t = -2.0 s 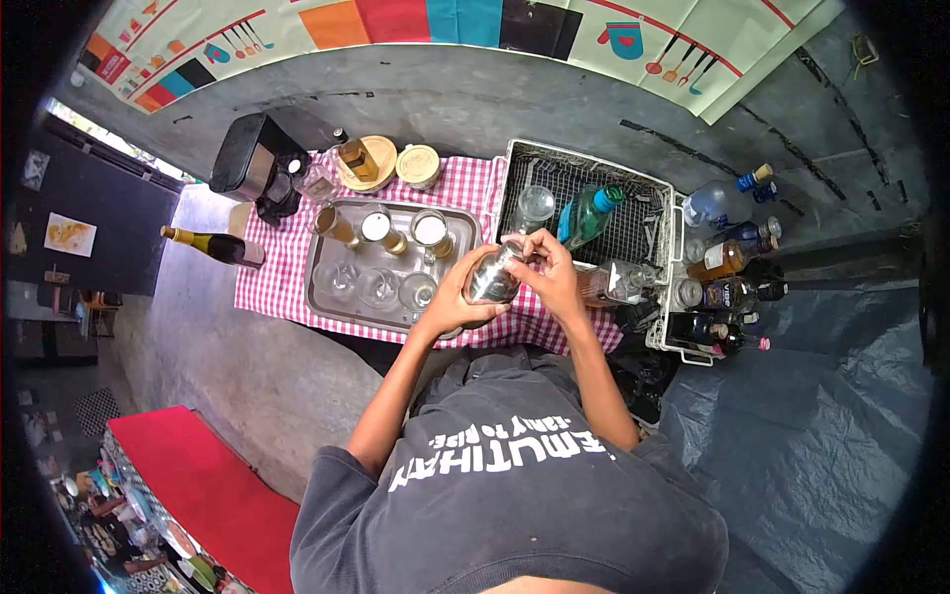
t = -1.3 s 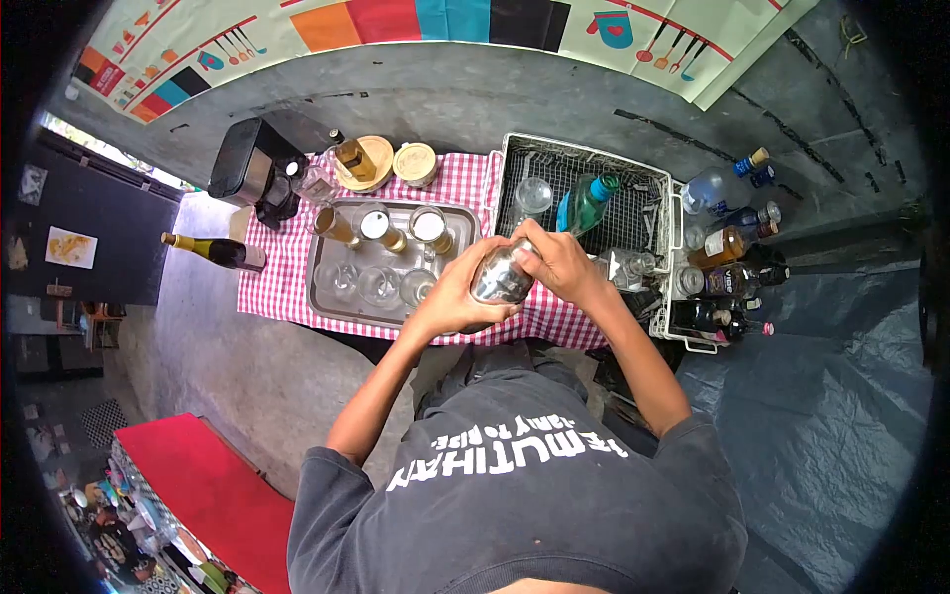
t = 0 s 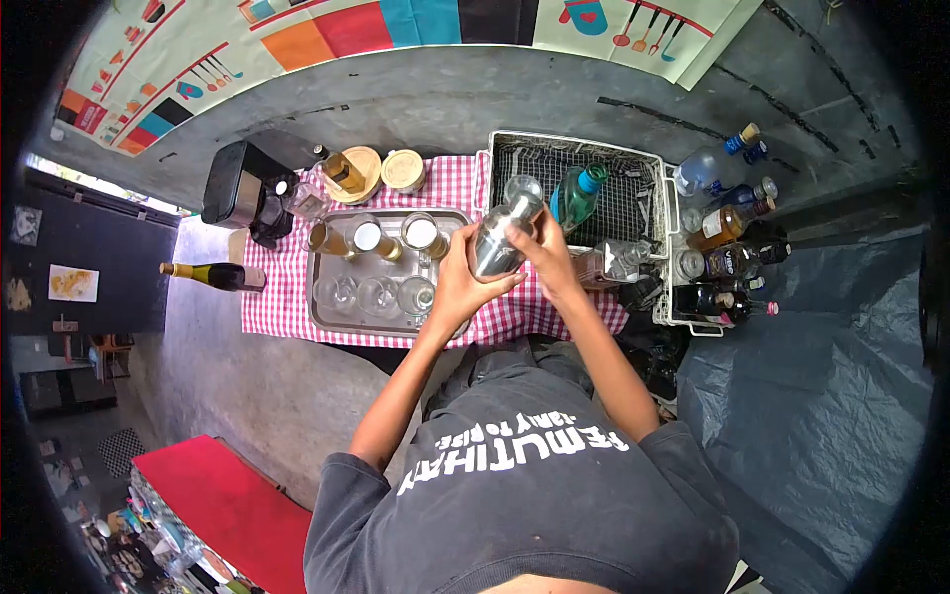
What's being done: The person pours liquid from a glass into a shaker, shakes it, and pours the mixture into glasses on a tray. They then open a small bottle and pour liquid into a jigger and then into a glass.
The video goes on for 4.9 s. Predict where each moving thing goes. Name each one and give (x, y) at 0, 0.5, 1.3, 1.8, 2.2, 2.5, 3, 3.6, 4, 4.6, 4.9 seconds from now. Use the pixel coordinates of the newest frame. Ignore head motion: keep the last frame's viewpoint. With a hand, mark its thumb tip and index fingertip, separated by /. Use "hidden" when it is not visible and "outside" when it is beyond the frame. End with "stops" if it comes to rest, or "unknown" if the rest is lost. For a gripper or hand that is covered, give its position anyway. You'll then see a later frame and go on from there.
steel shaker cup: (487, 264) (490, 265) (497, 271) (493, 246) (502, 257) (503, 266) (485, 241) (500, 263) (497, 267) (501, 248) (500, 252)
steel shaker strainer lid: (508, 229) (508, 227) (509, 233) (511, 208) (526, 218) (528, 227) (502, 200) (523, 223) (513, 227) (522, 207) (521, 212)
left hand: (520, 278)/(480, 226) (515, 281)/(480, 232) (520, 293)/(503, 235) (517, 259)/(480, 210) (521, 268)/(492, 214) (515, 287)/(497, 220) (516, 257)/(473, 199) (516, 283)/(496, 229) (514, 300)/(516, 244) (519, 262)/(491, 203) (517, 268)/(493, 213)
right hand: (510, 224)/(513, 206) (504, 230)/(496, 205) (504, 247)/(489, 218) (490, 214)/(505, 184) (513, 225)/(513, 194) (519, 242)/(509, 206) (495, 219)/(506, 186) (508, 238)/(505, 203) (510, 249)/(495, 212) (507, 208)/(510, 189) (507, 217)/(508, 194)

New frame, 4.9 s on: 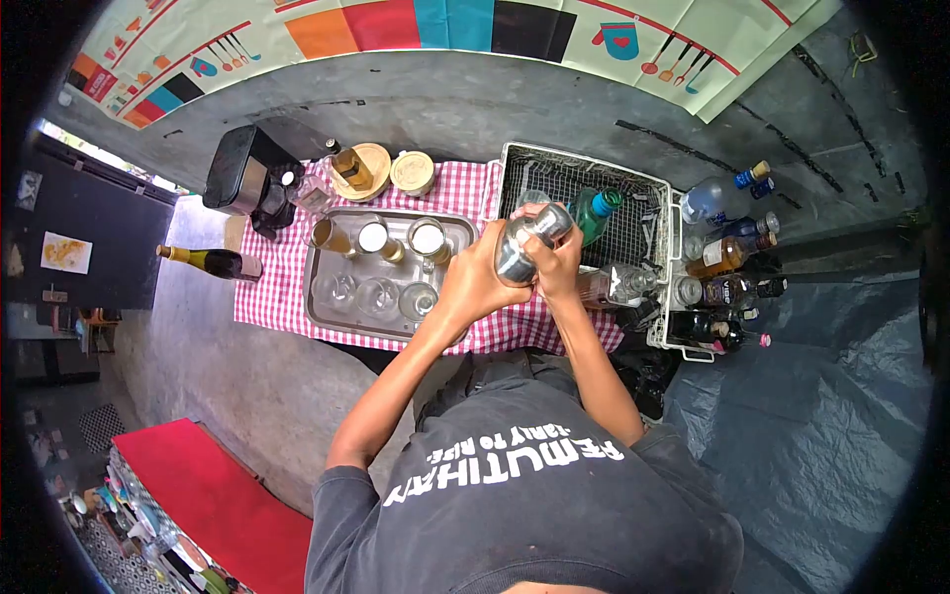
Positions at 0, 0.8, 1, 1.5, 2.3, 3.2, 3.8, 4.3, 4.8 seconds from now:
steel shaker cup: (512, 269) (520, 265) (513, 265) (491, 275) (506, 279) stops
steel shaker strainer lid: (537, 232) (553, 227) (552, 233) (558, 261) (543, 297) (534, 354) (685, 353) (677, 251) (634, 252)
left hand: (527, 286)/(508, 229) (543, 277)/(517, 220) (544, 283)/(516, 223) (509, 301)/(481, 250) (503, 305)/(500, 253) (517, 341)/(525, 328) (668, 328)/(678, 312) (700, 244)/(693, 220) (646, 254)/(639, 246)
right hand: (523, 236)/(525, 212) (552, 222)/(544, 205) (563, 222)/(554, 206) (579, 246)/(563, 237) (552, 290)/(545, 287) (574, 346)/(550, 332) (698, 378)/(697, 325) (670, 259)/(679, 241) (622, 265)/(638, 240)

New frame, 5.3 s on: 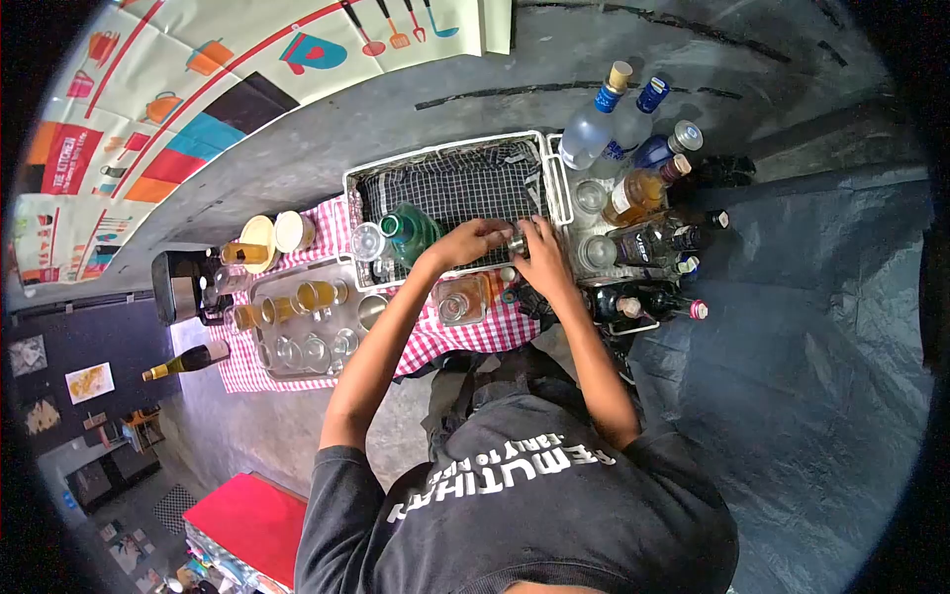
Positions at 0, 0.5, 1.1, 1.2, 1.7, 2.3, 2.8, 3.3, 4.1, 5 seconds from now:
square clear glass liquor bottle: (463, 300) (464, 300) (472, 297) (477, 300) (491, 252) (473, 223) (476, 217) (472, 214) (478, 231) (478, 231)
left hand: (507, 237)/(511, 229) (445, 292)/(457, 263) (455, 335)/(453, 272) (460, 337)/(454, 272) (469, 314)/(439, 223) (472, 260)/(439, 211) (479, 261)/(436, 211) (476, 266)/(440, 222) (435, 387)/(425, 379) (358, 431)/(359, 431)
right hand: (515, 258)/(523, 222) (463, 330)/(468, 261) (461, 329)/(469, 274) (462, 333)/(474, 275) (465, 305)/(491, 216) (460, 259)/(473, 199) (465, 249)/(473, 195) (469, 256)/(470, 183) (492, 375)/(494, 363) (406, 400)/(418, 394)

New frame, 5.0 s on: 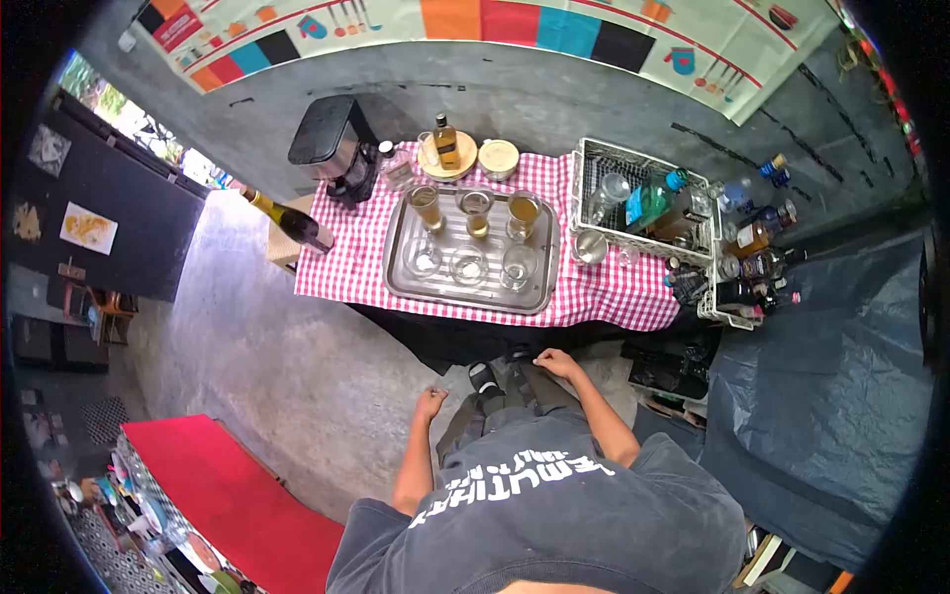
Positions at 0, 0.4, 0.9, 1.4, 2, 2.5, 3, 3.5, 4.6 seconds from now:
small amber whisky bottle: (445, 144) (445, 144) (445, 144) (447, 142) (450, 141) (456, 125) (475, 265) (543, 299) (649, 293)
small dark bottle cap: (441, 120) (441, 120) (441, 120) (442, 124) (448, 122) (462, 88) (482, 223) (571, 274) (703, 263)
left hand: (448, 390)/(441, 392) (430, 331)/(426, 324) (415, 162)/(408, 150) (443, 143)/(435, 124) (451, 142)/(443, 121) (471, 134)/(452, 102) (491, 281)/(481, 245) (555, 324)/(552, 292) (676, 310)/(669, 282)
right hand: (533, 361)/(540, 360) (491, 332)/(491, 333) (462, 159)/(467, 149) (439, 134)/(444, 121) (446, 129)/(449, 117) (448, 99)/(454, 83) (479, 241)/(484, 220) (559, 292)/(579, 285) (694, 265)/(700, 263)

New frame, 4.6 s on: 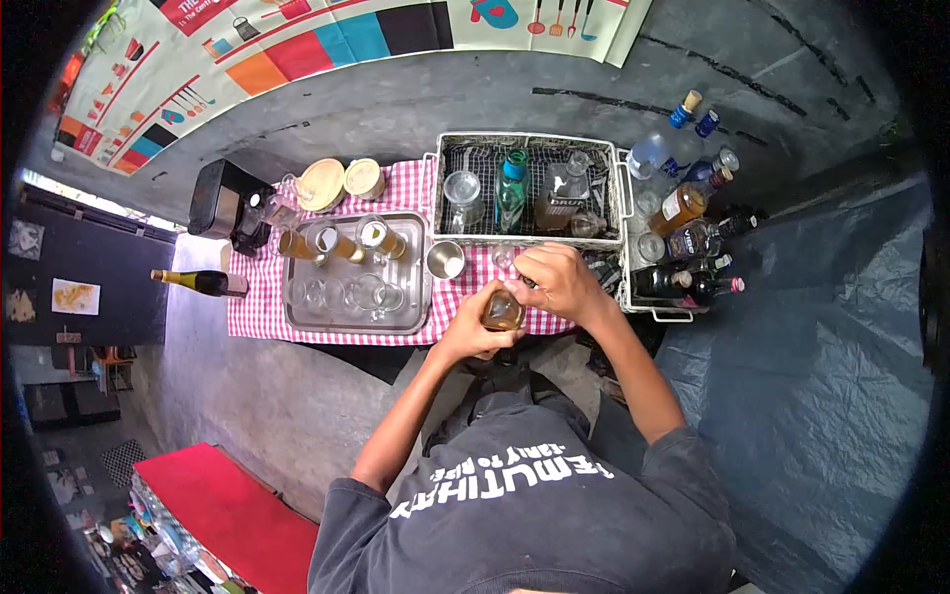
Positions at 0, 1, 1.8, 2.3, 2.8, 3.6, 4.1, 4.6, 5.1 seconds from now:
small amber whisky bottle: (503, 309) (510, 284) (526, 284) (527, 287) (506, 284) (493, 285) (514, 281) (549, 275) (569, 269)
small dark bottle cap: (527, 279) (539, 267) (559, 260) (569, 253) (576, 257) (561, 262) stops
left hand: (520, 332)/(512, 298) (525, 303)/(517, 262) (538, 304)/(533, 268) (542, 308)/(532, 271) (524, 301)/(509, 274) (510, 303)/(497, 277) (532, 298)/(516, 268) (563, 291)/(542, 260) (534, 278)/(541, 251)
right hand: (508, 285)/(532, 275) (531, 280)/(537, 249) (563, 272)/(548, 251) (564, 270)/(547, 251) (565, 263)/(569, 252) (556, 272)/(559, 265) (531, 324)/(536, 265) (523, 312)/(553, 249) (542, 281)/(563, 248)

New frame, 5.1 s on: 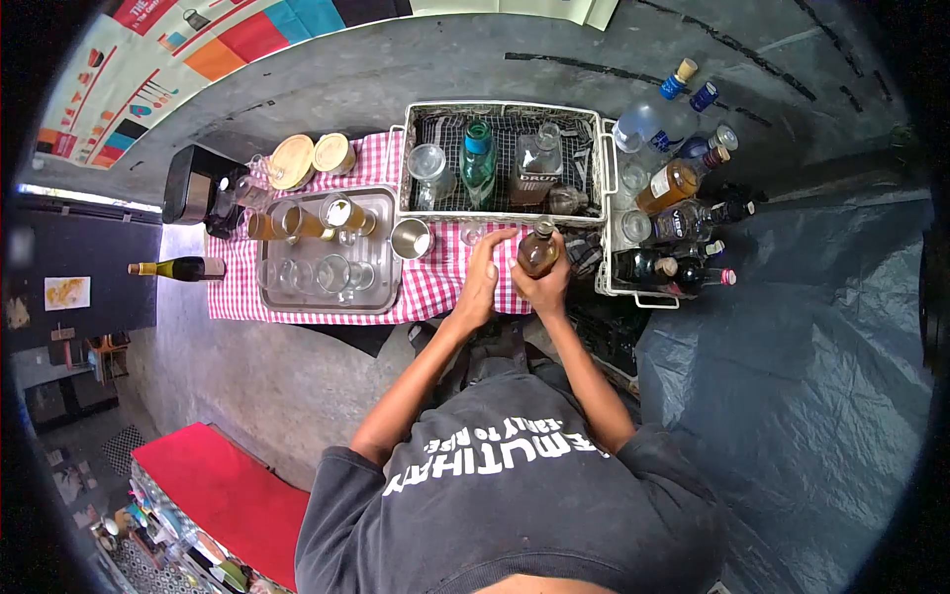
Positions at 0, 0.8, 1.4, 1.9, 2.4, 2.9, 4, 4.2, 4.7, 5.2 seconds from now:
small amber whisky bottle: (537, 252) (536, 255) (522, 281) (460, 317) (410, 345) (412, 348) (415, 357) stops
clear shot glass: (472, 233) (473, 235) (464, 248) (418, 265) (374, 295) (381, 298) (383, 306) stops
left hand: (495, 265)/(508, 232) (485, 243)/(462, 223) (480, 260)/(463, 230) (431, 287)/(424, 245) (387, 313)/(381, 272) (395, 315)/(388, 281) (392, 325)/(389, 287) (391, 327)/(388, 289) unknown
right hand: (510, 263)/(535, 228) (513, 265)/(525, 255) (499, 296)/(514, 279) (439, 330)/(461, 313) (392, 358)/(413, 341) (394, 360)/(415, 347) (398, 374)/(420, 357) (397, 374)/(420, 362) stops

